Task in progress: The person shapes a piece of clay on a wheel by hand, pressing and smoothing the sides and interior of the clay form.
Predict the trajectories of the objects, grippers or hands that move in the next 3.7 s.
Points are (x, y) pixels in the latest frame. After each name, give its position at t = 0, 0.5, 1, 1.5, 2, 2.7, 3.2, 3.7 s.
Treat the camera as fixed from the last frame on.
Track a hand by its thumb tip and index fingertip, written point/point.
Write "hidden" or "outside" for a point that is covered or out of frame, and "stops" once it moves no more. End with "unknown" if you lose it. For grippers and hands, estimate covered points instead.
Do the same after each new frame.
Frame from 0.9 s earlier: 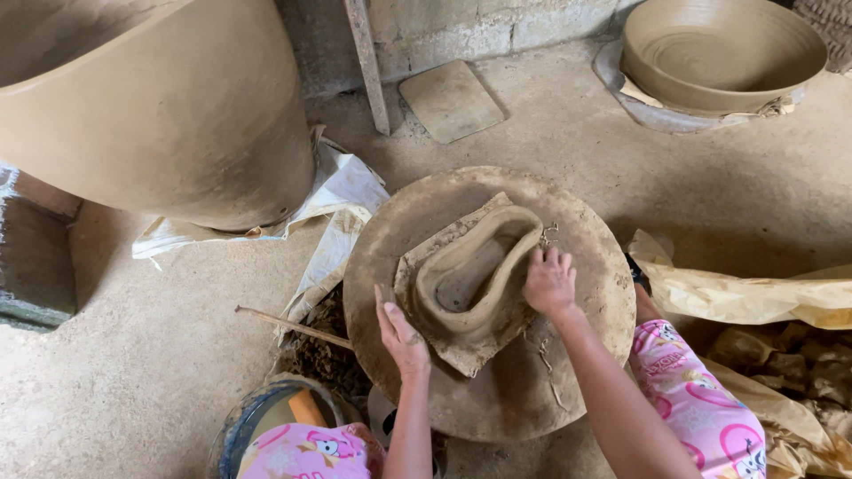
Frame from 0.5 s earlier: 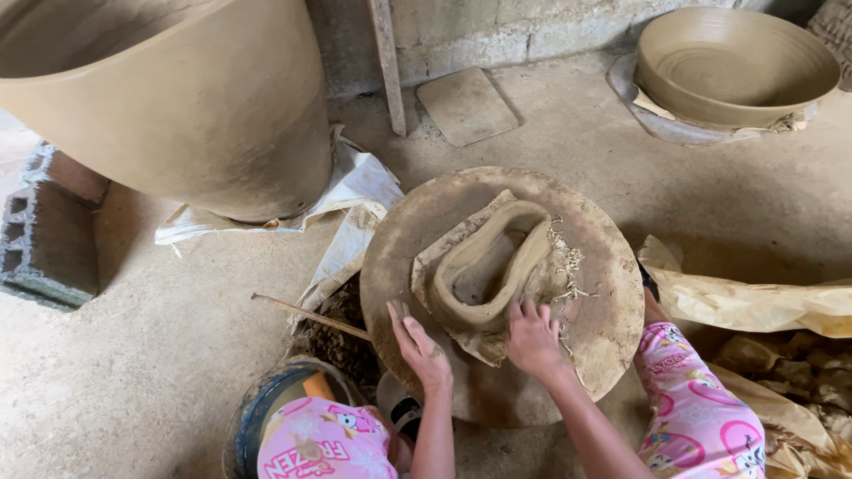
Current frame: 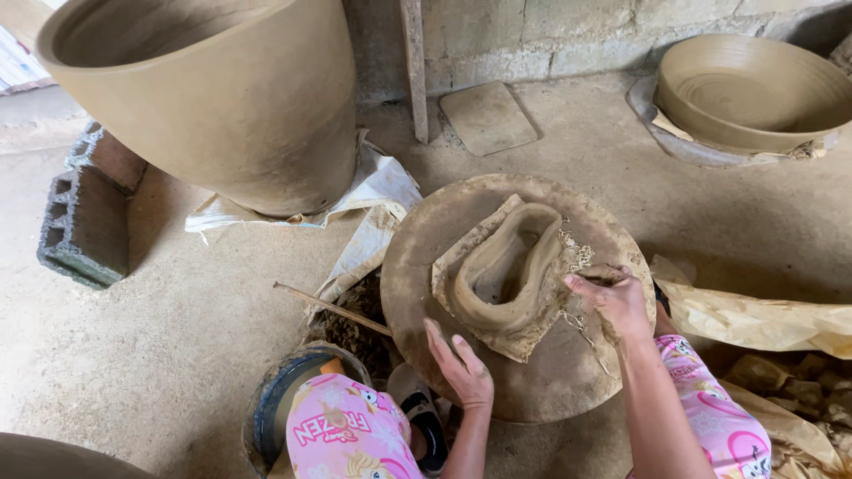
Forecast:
round pottery wheel: (516, 298) (504, 301) (483, 311) (485, 305) (508, 298) stops
left hand: (456, 336)/(428, 318) (453, 335)/(423, 318) (442, 336)/(415, 316) (452, 337)/(420, 317) (454, 312)/(427, 296) (449, 308)/(424, 305) (447, 303)/(444, 304) (437, 278)/(455, 270)
right hand: (569, 284)/(580, 276) (591, 284)/(598, 274) (571, 316)/(585, 288) (589, 262)/(591, 252) (547, 368)/(530, 347) (554, 324)/(574, 325) (545, 316)/(547, 321) (599, 268)/(569, 274)

